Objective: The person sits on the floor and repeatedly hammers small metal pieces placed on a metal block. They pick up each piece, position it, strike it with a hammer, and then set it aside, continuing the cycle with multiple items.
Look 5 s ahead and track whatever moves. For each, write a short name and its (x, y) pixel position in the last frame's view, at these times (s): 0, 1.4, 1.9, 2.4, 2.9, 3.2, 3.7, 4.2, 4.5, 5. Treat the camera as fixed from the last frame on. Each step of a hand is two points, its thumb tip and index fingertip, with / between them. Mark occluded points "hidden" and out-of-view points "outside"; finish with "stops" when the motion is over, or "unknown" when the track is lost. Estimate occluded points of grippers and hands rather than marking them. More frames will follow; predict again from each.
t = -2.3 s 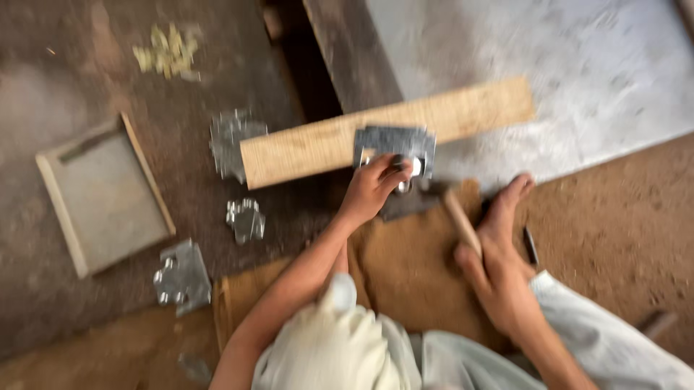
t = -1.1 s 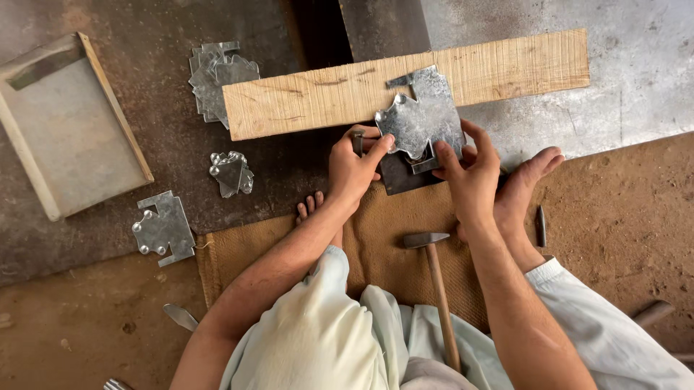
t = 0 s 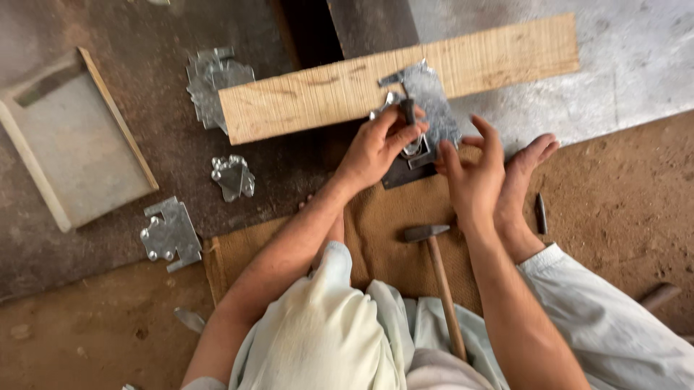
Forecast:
wooden-handled hammer: (441, 282) (482, 181) (538, 180) (453, 195) (446, 198) (456, 193) (510, 230) (473, 201) (446, 222) (417, 262)
steel punch: (409, 113) (412, 122) (412, 116) (397, 102) (389, 103) (388, 103) (411, 132) (404, 121) (395, 110) hidden
notched sheet metal plate: (423, 110) (415, 110) (416, 114) (418, 109) (415, 107) (415, 104) (412, 110) (408, 102) (413, 108) (401, 113)
left hand: (415, 131)/(421, 118) (421, 136)/(418, 118) (424, 132)/(422, 120) (402, 103)/(409, 106) (401, 107)/(406, 104) (400, 108)/(404, 105) (418, 147)/(419, 130) (414, 135)/(417, 122) (401, 123)/(401, 116) (380, 133)/(389, 129)
right hand: (449, 152)/(475, 129) (498, 212)/(486, 218) (517, 221)/(502, 232) (459, 227)/(459, 226) (442, 222)/(443, 224) (452, 224)/(452, 224) (477, 248)/(473, 245) (459, 221)/(448, 221) (474, 154)/(494, 159) (521, 140)/(525, 147)

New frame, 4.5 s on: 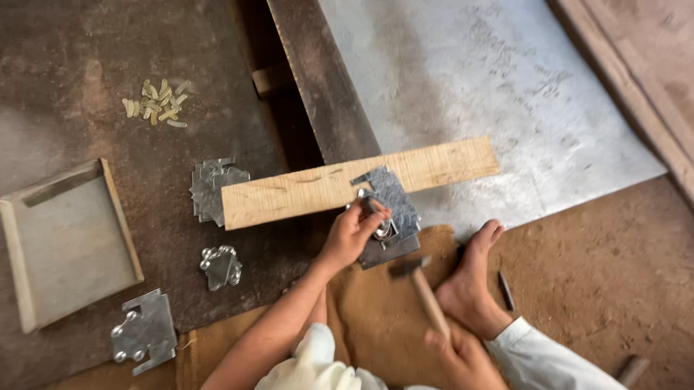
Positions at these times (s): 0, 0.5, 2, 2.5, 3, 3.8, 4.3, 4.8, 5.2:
wooden-handled hammer: (429, 303) (409, 348) stops
steel punch: (375, 208) hidden (102, 329) hidden hidden hidden hidden hidden hidden
notched sheet metal plate: (388, 206) (385, 206) (159, 313) stops
left hand: (381, 218)/(381, 213) (364, 226)/(371, 223) (108, 304)/(101, 316) (329, 293)/(328, 281) (325, 289)/(325, 274) (326, 286)/(325, 270) unknown
right hand: (444, 241)/(464, 245) (479, 228)/(487, 234) (320, 269)/(306, 262) (470, 221)/(490, 242) (489, 215)/(494, 235) (488, 218)/(492, 235) (506, 167)/(499, 186) (499, 207)/(497, 217) (463, 215)/(494, 237)

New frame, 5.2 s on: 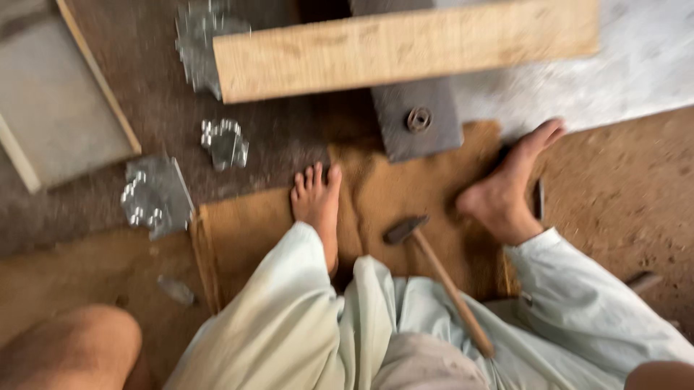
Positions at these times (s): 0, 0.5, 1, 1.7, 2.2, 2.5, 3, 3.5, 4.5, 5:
steel punch: hidden hidden hidden hidden hidden (169, 66) (5, 64) (356, 198) (385, 129) (380, 142)
notched sheet metal plate: hidden hidden hidden (228, 52) (225, 65) (224, 69) (86, 11) (424, 144) (481, 133) (470, 108)
left hand: (336, 180)/(326, 165) (339, 181)/(334, 169) (342, 180)/(339, 167) (235, 84)/(178, 36) (217, 65)/(170, 49) (192, 62)/(183, 65) (43, 30)/(50, 39) (394, 204)/(389, 150) (421, 158)/(399, 99) (412, 171)/(393, 99)
right hand: (518, 114)/(539, 145) (549, 121)/(539, 150) (542, 121)/(540, 148) (392, 239)/(385, 226) (367, 229)/(361, 220) (363, 232)/(356, 225) (368, 190)/(360, 183) (428, 139)/(436, 129) (496, 146)/(510, 127) (506, 125)/(516, 113)

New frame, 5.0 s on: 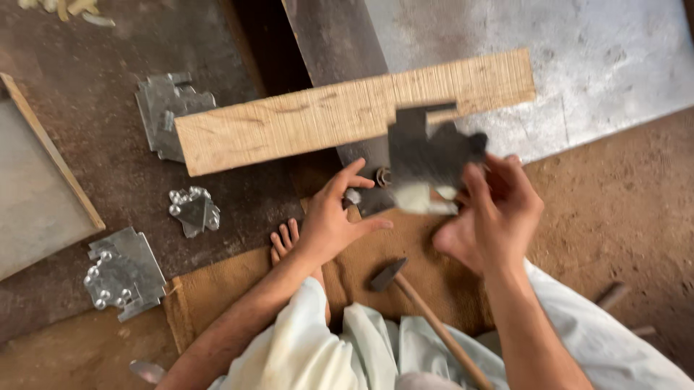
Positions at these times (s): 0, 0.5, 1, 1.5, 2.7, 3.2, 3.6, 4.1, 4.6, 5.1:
wooden-handled hammer: (427, 316) (427, 316) (427, 316) (427, 316) (427, 316) (427, 316) (427, 316) (544, 284) (654, 290) (588, 261)
steel punch: (351, 198) (331, 201) (330, 202) (331, 204) (329, 206) (346, 138) (394, 154) (396, 159) (394, 147) (395, 154)
notched sheet metal plate: (432, 157) (372, 149) (369, 149) (369, 152) (370, 149) (373, 145) (372, 140) (371, 134) stops
left hand: (385, 222)/(359, 158) (363, 206)/(338, 170) (360, 205)/(337, 171) (362, 208)/(339, 174) (360, 202)/(337, 171) (361, 156)/(363, 145) (400, 174)/(407, 155) (400, 178)/(400, 158) (399, 166)/(396, 153) (399, 169)/(401, 156)
right hand: (466, 173)/(473, 160) (402, 159)/(413, 155) (398, 156)/(408, 157) (399, 158)/(409, 160) (398, 156)/(411, 161) (399, 154)/(412, 159) (416, 220)/(436, 208) (513, 328)/(517, 298) (604, 279)/(551, 271) (513, 254)/(492, 263)

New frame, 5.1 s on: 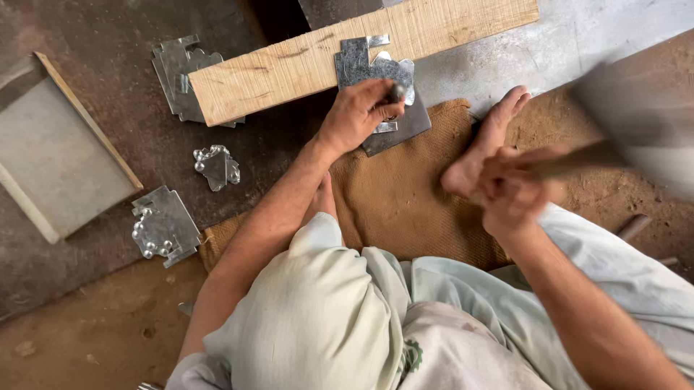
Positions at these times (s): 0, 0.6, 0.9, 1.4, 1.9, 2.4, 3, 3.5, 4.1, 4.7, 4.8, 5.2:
wooden-handled hammer: (580, 160) (495, 168) (472, 155) (435, 146) (496, 184) (457, 163) (476, 165) (431, 244) (418, 232) stops
steel punch: (397, 94) (386, 80) (371, 58) (379, 59) (401, 104) (394, 81) (397, 95) (285, 115) (300, 143) (319, 148) stops
left hand: (402, 108)/(403, 96) (403, 103)/(398, 93) (387, 75)/(390, 71) (389, 73)/(388, 63) (406, 119)/(407, 101) (405, 103)/(404, 87) (406, 108)/(404, 90) (315, 94)/(315, 110) (326, 128)/(330, 129) (343, 134)/(348, 137) stops
right hand: (509, 167)/(492, 183) (473, 181)/(469, 186) (460, 177)/(455, 178) (438, 176)/(446, 176) (469, 194)/(467, 209) (450, 192)/(448, 191) (453, 185)/(448, 187) (423, 210)/(438, 209) (402, 94)/(416, 91) (400, 99)/(412, 95) stops

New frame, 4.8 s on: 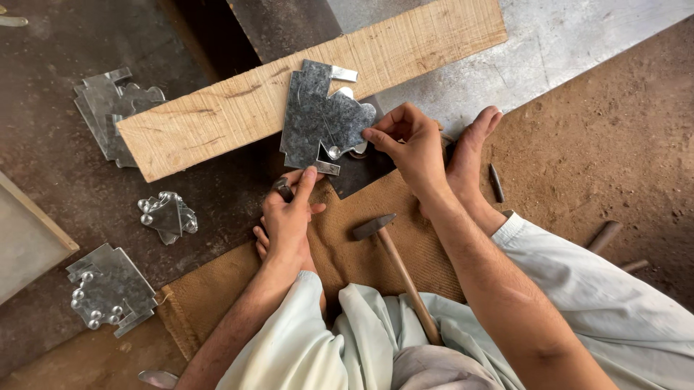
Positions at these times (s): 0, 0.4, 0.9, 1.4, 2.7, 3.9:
wooden-handled hammer: (401, 273) (401, 273) (401, 273) (416, 250) (613, 296) (423, 175)
steel punch: (283, 190) (285, 189) (276, 167) (361, 114) (364, 117) (341, 91)
left hand: (308, 172)/(315, 172) (308, 174)/(315, 174) (311, 152)/(314, 156) (368, 137)/(373, 121) (377, 143)/(376, 123) (355, 105)/(355, 94)
right hand: (368, 133)/(381, 128) (369, 132)/(382, 129) (389, 158)/(410, 142) (411, 264)/(423, 269) (539, 250)/(516, 220) (430, 208)/(438, 202)

